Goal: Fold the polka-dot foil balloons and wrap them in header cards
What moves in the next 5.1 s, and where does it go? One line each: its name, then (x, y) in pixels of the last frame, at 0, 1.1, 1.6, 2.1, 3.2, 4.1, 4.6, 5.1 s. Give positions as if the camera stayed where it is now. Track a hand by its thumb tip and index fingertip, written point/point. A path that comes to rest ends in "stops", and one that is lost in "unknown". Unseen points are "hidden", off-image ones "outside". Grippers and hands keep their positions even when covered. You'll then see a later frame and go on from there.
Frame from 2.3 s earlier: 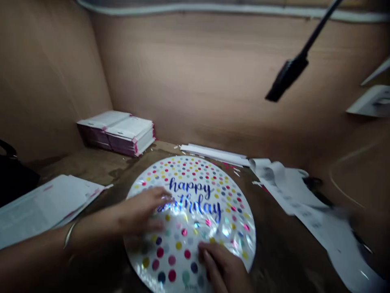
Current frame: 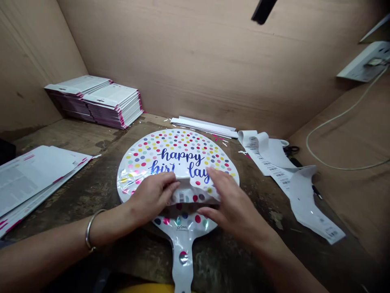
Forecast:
polka-dot happy birthday foil balloon: (180, 165) hidden (268, 99) (253, 93) (176, 169) (179, 152) (173, 152) (175, 155)
left hand: (178, 183)/(172, 191) (178, 183)/(176, 162) unknown

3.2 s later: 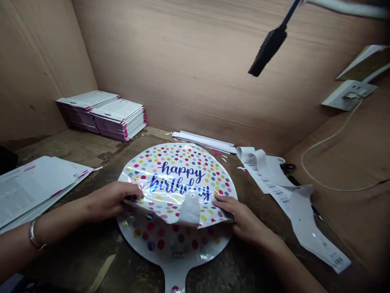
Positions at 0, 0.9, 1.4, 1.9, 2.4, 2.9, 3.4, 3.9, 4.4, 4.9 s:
polka-dot happy birthday foil balloon: (178, 186) (180, 172) (176, 171) (176, 174) (180, 173) (175, 170) (189, 209) (172, 226) (182, 185) (182, 181)
right hand: (228, 221)/(212, 202) (223, 177)/(224, 184) (222, 181)/(223, 186) (225, 204)/(229, 190) (205, 200)/(201, 187) (226, 199)/(214, 191) (214, 278)/(203, 209) (215, 220)/(202, 203) (213, 195)/(208, 197) (210, 188)/(212, 197)

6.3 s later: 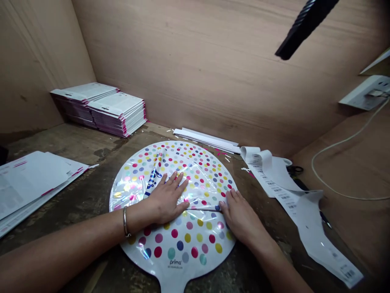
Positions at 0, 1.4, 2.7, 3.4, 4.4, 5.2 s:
polka-dot happy birthday foil balloon: (186, 186) (179, 178) (179, 198) (177, 200) (189, 205) (175, 237)
left hand: (189, 204)/(189, 181) (176, 157)/(173, 157) (151, 200)/(146, 205) (160, 190)/(168, 179) (175, 204)/(183, 185) (158, 231)/(168, 231)
right hand: (216, 203)/(220, 191) (198, 192)/(200, 173) (207, 206)/(210, 220) (205, 203)/(205, 205) (188, 189)/(190, 185) (194, 242)/(178, 223)

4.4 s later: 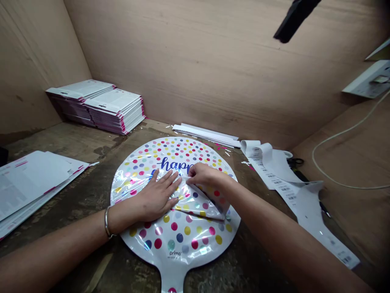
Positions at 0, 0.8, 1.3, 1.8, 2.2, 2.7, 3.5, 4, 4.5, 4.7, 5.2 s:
polka-dot happy birthday foil balloon: (190, 199) (176, 230) (179, 199) (177, 200) (176, 200) (181, 216) (189, 217) (229, 219) (270, 221) (232, 230) (235, 223)
white printed header card packet: (27, 181) (27, 181) (27, 181) (27, 181) (27, 181) (27, 181) (27, 181) (2, 196) (192, 222) stops
left hand: (176, 199)/(183, 180) (160, 224)/(170, 225) (160, 211)/(159, 213) (162, 205)/(162, 206) (167, 223)/(175, 202) (167, 209)/(176, 203) (82, 193)/(74, 169) outside (175, 259)/(190, 215) (175, 254)/(191, 199) (182, 253)/(201, 198)
right hand: (189, 184)/(190, 180) (195, 235)/(179, 217) (196, 214)/(190, 213) (193, 203)/(193, 206) (190, 223)/(181, 193) (222, 217)/(193, 197) (190, 236)/(193, 212) unknown

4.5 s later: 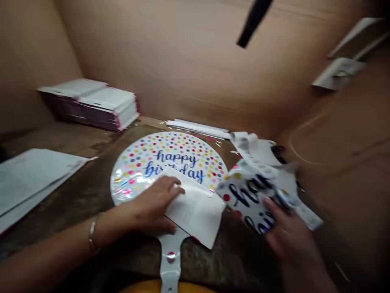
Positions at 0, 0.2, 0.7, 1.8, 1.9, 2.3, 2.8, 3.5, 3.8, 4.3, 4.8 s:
polka-dot happy birthday foil balloon: (253, 195) (222, 205) (225, 200) (213, 206) (211, 205) hidden hidden hidden hidden hidden hidden
white printed header card packet: (189, 208) (186, 208) (188, 207) (180, 202) (178, 202) (179, 208) (183, 196) (186, 194) stops
left hand: (175, 231)/(186, 197) (175, 228)/(187, 184) (181, 226)/(196, 183) (178, 226)/(193, 180) (177, 225)/(191, 179) (174, 231)/(195, 184) (171, 214)/(180, 200) (169, 217)/(177, 204) stops
right hand: (259, 204)/(253, 193) (229, 196)/(228, 189) (231, 193)/(229, 187) (215, 194)/(212, 191) (215, 194)/(213, 193) (198, 207)/(192, 212) (200, 214)/(193, 206) (181, 211)/(174, 209) (183, 211)/(177, 212) (186, 208)/(181, 211) (176, 208)/(174, 213)

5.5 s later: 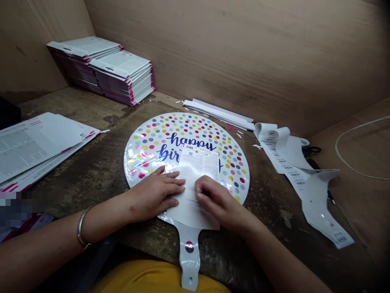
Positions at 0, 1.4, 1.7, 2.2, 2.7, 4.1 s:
white printed header card packet: (196, 186) (194, 175) (193, 174) (195, 169) (198, 167) (204, 177)
left hand: (177, 202)/(187, 192) (178, 195)/(186, 182) (182, 215)/(188, 188) (184, 189)/(182, 187) (181, 187)/(184, 162) (209, 207)/(208, 189)
right hand: (200, 193)/(199, 197) (220, 217)/(203, 199) (211, 210)/(201, 199) (206, 193)/(207, 200) (206, 184)/(212, 182) (236, 215)/(240, 194)

